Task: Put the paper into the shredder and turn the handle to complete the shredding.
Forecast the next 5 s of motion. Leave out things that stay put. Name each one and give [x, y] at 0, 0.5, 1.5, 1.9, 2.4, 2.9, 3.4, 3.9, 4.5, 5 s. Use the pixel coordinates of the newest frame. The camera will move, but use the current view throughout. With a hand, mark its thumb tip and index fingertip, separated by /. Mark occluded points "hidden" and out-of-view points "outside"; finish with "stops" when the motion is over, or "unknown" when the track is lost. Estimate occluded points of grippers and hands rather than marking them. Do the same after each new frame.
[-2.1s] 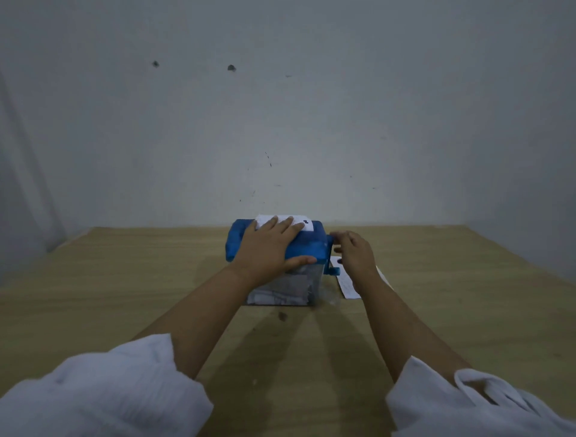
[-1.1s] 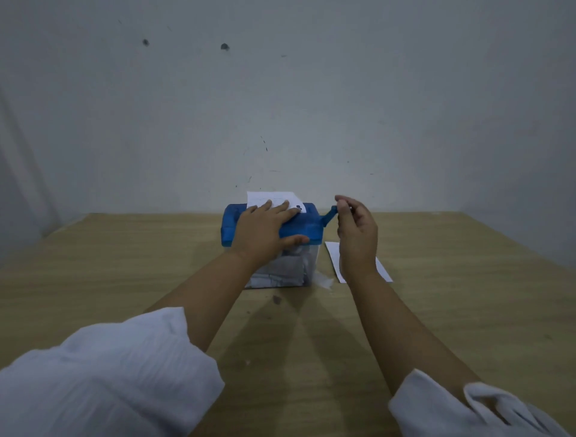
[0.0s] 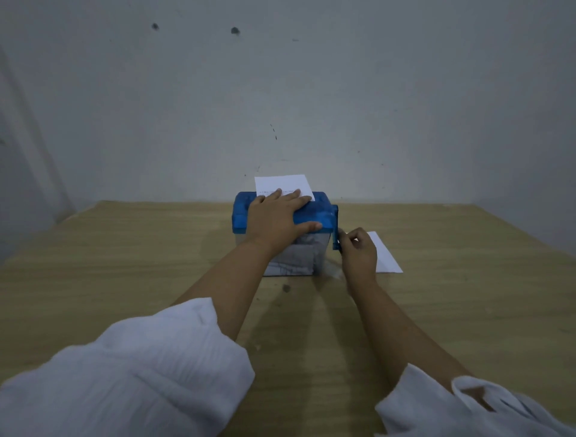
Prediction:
right hand: [338, 232]/[346, 246] [354, 216]/[355, 214] [348, 174]/[343, 185] [346, 171]/[336, 201] [326, 190]/[330, 199] [332, 224]/[338, 235] [353, 207]/[345, 224] [338, 168]/[337, 169] [333, 218]/[328, 218] [341, 223]/[339, 239]

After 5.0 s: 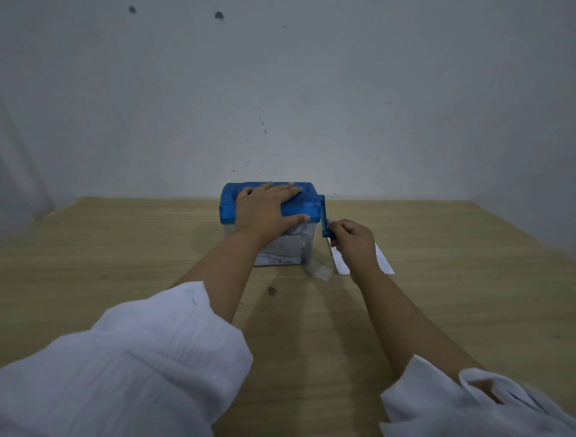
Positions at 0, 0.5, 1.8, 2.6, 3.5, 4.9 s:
white paper sheet: [378, 259] [378, 259] [393, 243] [438, 192] [245, 109] [255, 151]
left hand: [308, 211]/[299, 180] [303, 237]/[295, 200] [367, 285]/[355, 255] [341, 209]/[333, 196] [257, 164]/[260, 158] [307, 211]/[295, 180]
right hand: [330, 221]/[328, 239] [359, 221]/[347, 232] [394, 247]/[388, 248] [387, 209]/[379, 210] [300, 160]/[289, 153] [328, 219]/[323, 238]

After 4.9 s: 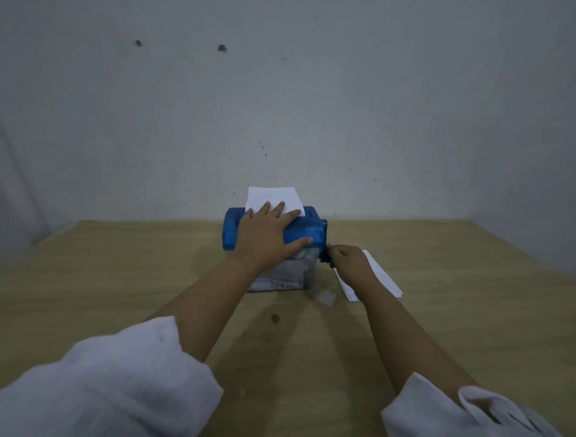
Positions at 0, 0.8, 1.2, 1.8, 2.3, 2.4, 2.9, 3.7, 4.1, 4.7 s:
right hand: [331, 244]/[326, 262] [337, 187]/[334, 187] [322, 221]/[321, 224] [332, 249]/[336, 262] [345, 221]/[343, 238] [343, 212]/[346, 233] [344, 218]/[335, 225] [322, 182]/[322, 211] [318, 204]/[322, 212] [332, 240]/[325, 262]

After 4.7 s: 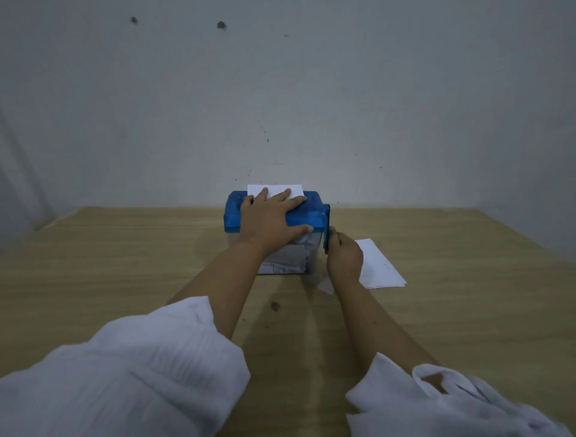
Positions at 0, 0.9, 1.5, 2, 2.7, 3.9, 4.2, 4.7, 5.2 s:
right hand: [335, 228]/[327, 250] [329, 235]/[336, 204] [326, 202]/[325, 205] [326, 196]/[325, 193] [329, 215]/[325, 193] [344, 215]/[330, 218] [334, 231]/[334, 201] [327, 229]/[328, 201] [331, 189]/[330, 211]

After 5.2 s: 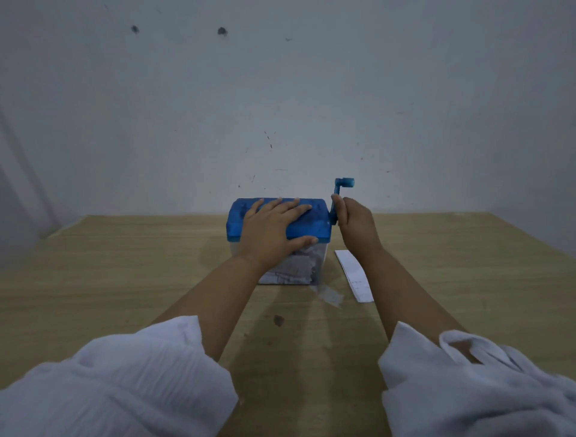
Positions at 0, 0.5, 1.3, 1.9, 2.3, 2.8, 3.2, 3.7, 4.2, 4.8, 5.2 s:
hand-crank paper shredder with blue lid: [279, 241] [280, 242] [282, 247] [272, 251] [278, 252] [273, 245] stops
white paper sheet: [356, 277] [356, 277] [356, 277] [356, 277] [356, 277] [356, 277] [370, 275] [372, 268] [373, 266] [350, 216] [285, 184]
left hand: [316, 232]/[309, 198] [315, 232]/[306, 195] [272, 231]/[272, 211] [300, 234]/[278, 233] [254, 238]/[271, 208] [272, 230]/[256, 199] [348, 290]/[346, 248] [376, 302]/[364, 274] [377, 303]/[359, 270] [336, 227]/[321, 206] [261, 196]/[260, 185]
right hand: [335, 195]/[334, 218] [349, 187]/[346, 200] [330, 199]/[317, 213] [339, 212]/[327, 221] [300, 222]/[299, 206] [287, 235]/[290, 206] [385, 253]/[384, 246] [391, 266]/[399, 263] [402, 260]/[400, 264] [372, 218]/[365, 214] [309, 195]/[300, 187]

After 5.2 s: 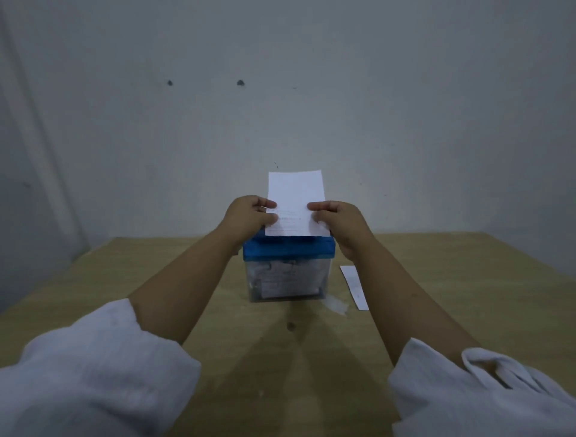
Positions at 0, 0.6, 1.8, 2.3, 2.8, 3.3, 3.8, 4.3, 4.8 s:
white paper sheet: [297, 204] [273, 188] [263, 190] [267, 191] [269, 194] [270, 192] [267, 195] stops
left hand: [275, 215]/[274, 207] [268, 213]/[269, 203] [234, 269]/[228, 260] [241, 270]/[228, 254] [238, 230]/[232, 266] [258, 222]/[261, 234] [254, 222]/[252, 219] [251, 220]/[243, 205] [231, 203]/[233, 200]
right hand: [315, 214]/[307, 207] [305, 207]/[299, 198] [299, 213]/[308, 223] [287, 215]/[307, 206] [265, 254]/[272, 227] [260, 251]/[269, 228] [256, 249]/[266, 227] [256, 245]/[264, 226] [253, 246]/[262, 223]

